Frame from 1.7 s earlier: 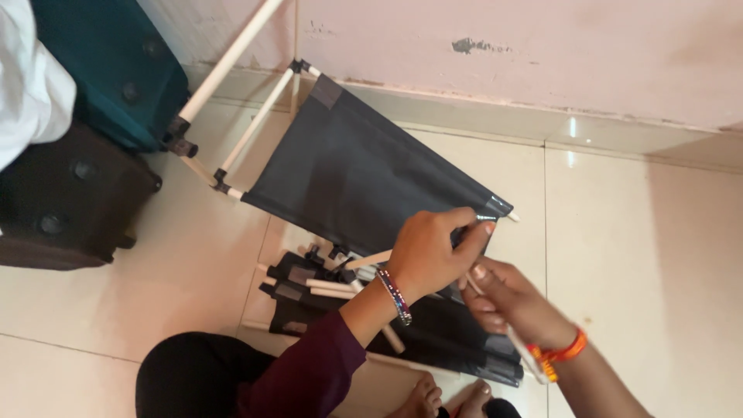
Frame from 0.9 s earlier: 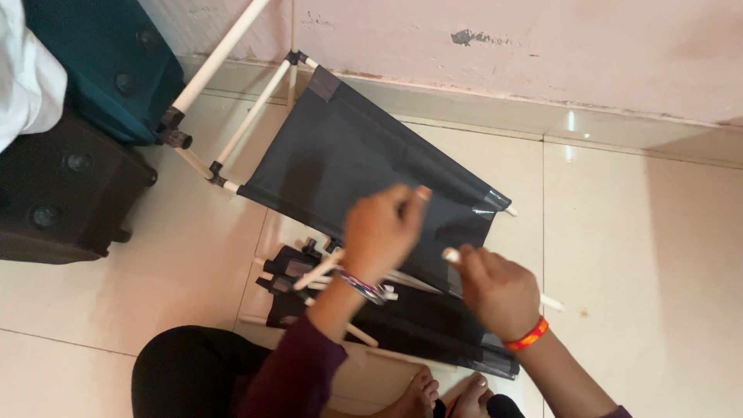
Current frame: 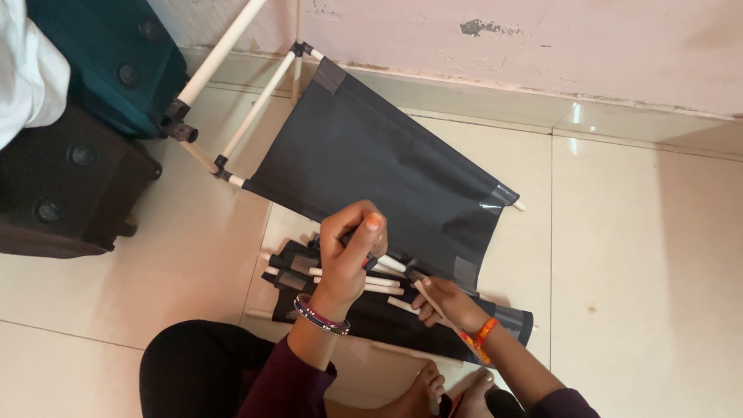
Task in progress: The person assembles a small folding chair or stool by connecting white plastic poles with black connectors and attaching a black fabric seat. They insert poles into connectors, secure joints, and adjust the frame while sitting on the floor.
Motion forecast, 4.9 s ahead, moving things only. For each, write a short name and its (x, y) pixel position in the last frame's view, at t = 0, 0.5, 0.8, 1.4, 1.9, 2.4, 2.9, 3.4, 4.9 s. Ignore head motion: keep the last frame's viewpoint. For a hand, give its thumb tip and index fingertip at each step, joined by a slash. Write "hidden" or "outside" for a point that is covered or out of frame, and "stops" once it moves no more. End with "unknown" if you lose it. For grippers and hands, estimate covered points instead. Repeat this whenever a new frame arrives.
long white pole: (391, 264) (425, 263) (435, 253) (435, 259) (391, 210) (392, 235) (417, 266) (424, 255) (415, 264)
short white pole: (443, 313) (501, 329) (517, 324) (515, 327) (451, 262) (402, 212) (387, 190) (381, 186) (441, 274)
black corner connector: (413, 274) (481, 256) (514, 248) (543, 251) (512, 180) (485, 216) (529, 255) (523, 238) (491, 255)
black plastic connector: (362, 253) (348, 292) (345, 276) hidden hidden hidden hidden hidden hidden
black pole end connector: hidden hidden hidden (352, 269) (318, 242) (310, 252) (339, 283) (349, 279) (362, 288)
left hand: (375, 216)/(371, 245) (342, 264)/(349, 286) (331, 238)/(345, 266) (366, 292)/(354, 257) (319, 222)/(336, 242) (317, 237)/(322, 245) (354, 276)/(346, 273) (364, 260)/(359, 271) (370, 265)/(358, 274)
right hand: (427, 278)/(415, 288) (473, 244)/(479, 274) (502, 239)/(497, 251) (526, 244)/(522, 251) (487, 185)/(502, 175) (480, 240)/(485, 231) (502, 249)/(472, 247) (431, 255)/(398, 278) (426, 260)/(404, 274)

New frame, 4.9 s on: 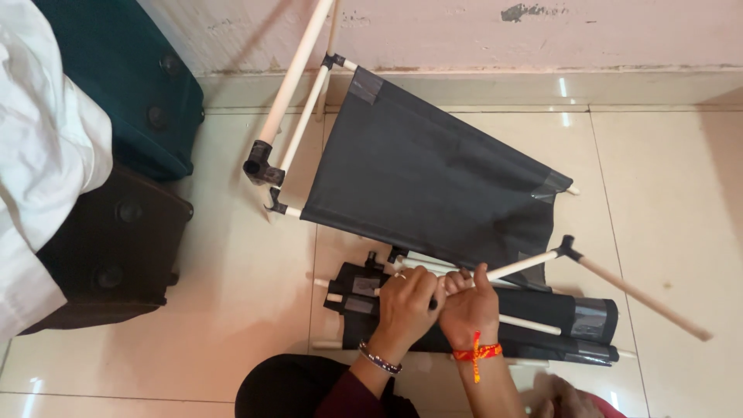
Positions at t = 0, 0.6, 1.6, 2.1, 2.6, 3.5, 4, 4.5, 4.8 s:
long white pole: (502, 272) (497, 234) (442, 245) (418, 258) (431, 308) (404, 296) (386, 269) (387, 244) (386, 269)
short white pole: (644, 298) (541, 217) (544, 216) (514, 179) (529, 209) (503, 218) (469, 331) (449, 347) (474, 338)
black corner connector: (568, 248) (537, 177) (470, 190) (463, 219) (536, 273) (503, 286) (479, 290) (481, 284) (472, 291)
black pole end connector: (432, 302) (423, 298) (408, 274) hidden hidden hidden hidden hidden hidden
left hand: (442, 278)/(430, 289) (424, 274)/(425, 291) (427, 275)/(413, 266) (420, 265)/(416, 251) (465, 299)/(440, 304) (465, 298)/(443, 302) (433, 279)/(433, 274) (452, 283)/(447, 259) (456, 284)/(441, 281)
right hand: (488, 261)/(470, 280) (491, 254)/(473, 281) (438, 281)/(412, 300) (428, 287)/(453, 245) (558, 250)/(527, 253) (492, 255)/(487, 276) (493, 248)/(461, 253) (479, 255)/(462, 267) (472, 268)/(461, 278)

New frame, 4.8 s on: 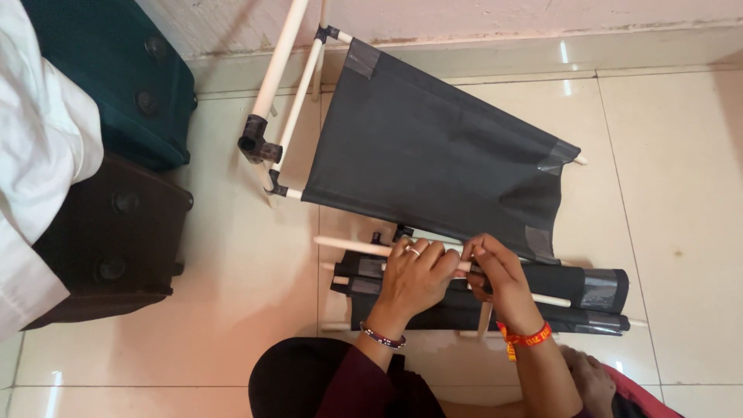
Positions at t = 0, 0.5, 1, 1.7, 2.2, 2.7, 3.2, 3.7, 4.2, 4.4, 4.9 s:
long white pole: (392, 252) (389, 256) (409, 278) (404, 274) (389, 267) stops
short white pole: (484, 319) (482, 193) (480, 193) (520, 210) (503, 240) (552, 261) (526, 252) (548, 246) (537, 238) (515, 239) (507, 239)
black corner connector: (481, 272) (481, 248) (497, 260) (462, 259) (451, 263) (462, 305) (456, 293) (451, 283) (446, 273) (439, 267) (444, 277)
left hand: (464, 266)/(449, 264) (456, 261)/(444, 257) (472, 280)/(456, 282) (454, 282)/(442, 267) (465, 273)/(455, 253) (478, 289)/(465, 300) (483, 281)/(470, 280) (489, 296)/(472, 301) (460, 282)/(450, 265) (448, 282)/(435, 262) (439, 286)/(438, 265)
right hand: (480, 249)/(469, 260) (475, 250)/(487, 227) (480, 244)/(485, 259) (485, 242)/(478, 238) (502, 240)/(484, 242) (573, 247)/(532, 279) (538, 248)/(508, 254) (554, 245)/(532, 273) (558, 231)/(532, 258) (533, 233)/(505, 255) (525, 236)/(493, 255)

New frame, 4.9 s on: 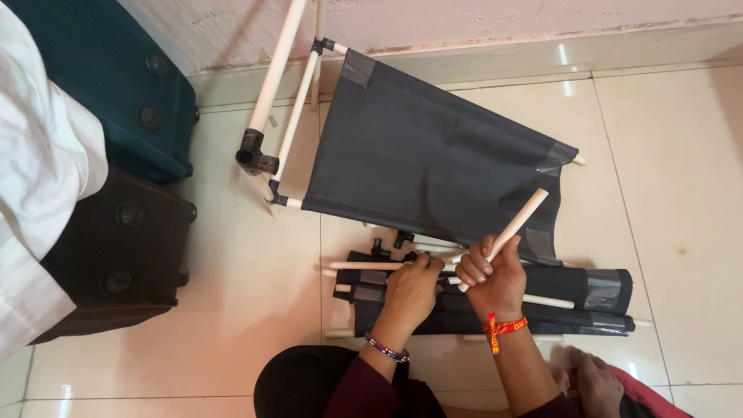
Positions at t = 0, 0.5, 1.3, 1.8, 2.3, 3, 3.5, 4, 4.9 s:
black fabric shelf with pole frame: (430, 159) (430, 159) (430, 159) (430, 159) (441, 163) (461, 160) (463, 159) (471, 163) (462, 169)
short white pole: (504, 239) (500, 240) (426, 249) hidden hidden hidden hidden hidden hidden
black corner connector: (443, 279) (444, 278) (415, 291) stops
long white crossbar pole: (279, 60) (279, 60) (279, 60) (279, 60) (333, 81) (365, 78) (358, 83) (364, 84) (407, 91)
white pole with black connector: (320, 19) (320, 19) (320, 19) (323, 17) (326, 15) (334, 16) (325, 26) (328, 27) (347, 19)
left hand: (439, 287)/(438, 267) (443, 291)/(438, 267) (312, 228)/(301, 238) (296, 212)/(251, 192) (313, 207)/(290, 197) (338, 216)/(318, 193) (344, 219)/(321, 195) (343, 219)/(321, 194) (342, 212)/(321, 186)
right hand: (522, 235)/(491, 255) (517, 237)/(486, 257) (440, 269)/(444, 249) (279, 203)/(292, 138) (315, 200)/(305, 175) (361, 184)/(344, 167) (366, 165)/(350, 169) (367, 134)/(353, 153) (400, 21)/(371, 36)

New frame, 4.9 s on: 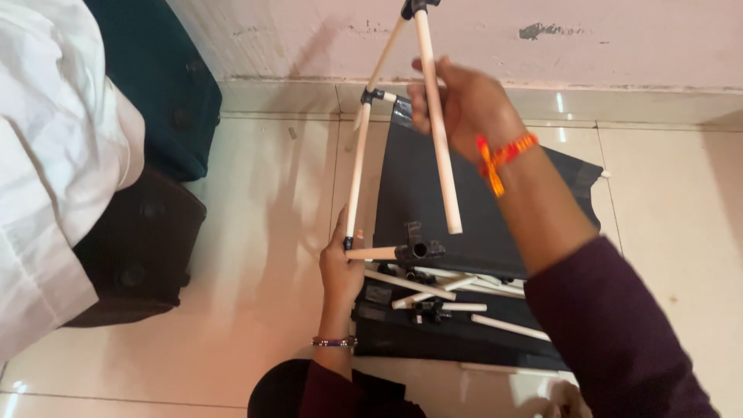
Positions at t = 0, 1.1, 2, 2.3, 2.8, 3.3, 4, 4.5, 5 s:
long white crossbar pole: (438, 122) (469, 149) (487, 152) (477, 149) (494, 157) (493, 155) (442, 144) (463, 144) (458, 142)
white pole with black connector: (388, 49) (403, 52) (406, 51) (398, 46) (423, 58) (423, 58) (428, 59) (438, 52) (434, 64)
left hand: (362, 228)/(344, 200) (361, 226)/(347, 201) (360, 231)/(347, 203) (361, 228)/(348, 203) (369, 229)/(356, 201) stops
right hand: (446, 61)/(416, 70) (447, 12)/(435, 42) (460, 3)/(446, 35) (449, 17)/(440, 44) (469, 33)/(459, 63) (477, 27)/(457, 60) (410, 55)/(429, 40) (435, 32)/(441, 34) (428, 49)/(434, 49)

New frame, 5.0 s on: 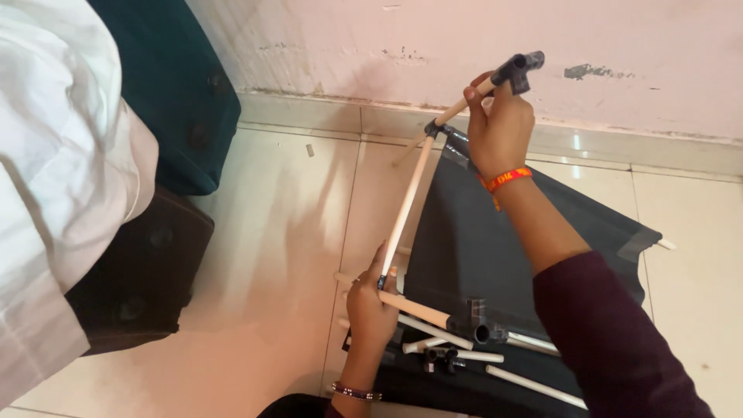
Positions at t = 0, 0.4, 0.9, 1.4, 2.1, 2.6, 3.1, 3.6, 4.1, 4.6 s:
black fabric shelf with pole frame: (511, 244) (506, 244) (502, 248) (491, 253) (470, 247) (512, 224) (511, 236) stops
long white crossbar pole: (493, 186) (489, 184) (482, 187) (478, 211) (505, 254) (528, 292) (580, 385) (512, 367) (533, 398) (531, 398)
white pole with black connector: (471, 99) (471, 86) (478, 81) (469, 91) (513, 41) (488, 150) (495, 289) (488, 343) (410, 340) (411, 332)
left hand: (394, 268)/(382, 239) (396, 268)/(382, 240) (396, 268)/(383, 240) (395, 270)/(381, 241) (394, 268)/(381, 241) (389, 261)/(373, 236) (394, 280)/(352, 242) (423, 306)/(424, 302) (357, 300)/(355, 302) (359, 300)/(356, 306)
right hand: (473, 89)/(479, 90) (472, 70)/(478, 71) (473, 74)/(475, 77) (438, 119)/(441, 107) (459, 90)/(465, 101) (466, 206)/(478, 218) (519, 317)/(524, 309) (532, 352)/(523, 347) (438, 361)/(439, 334) (420, 367)/(432, 345)

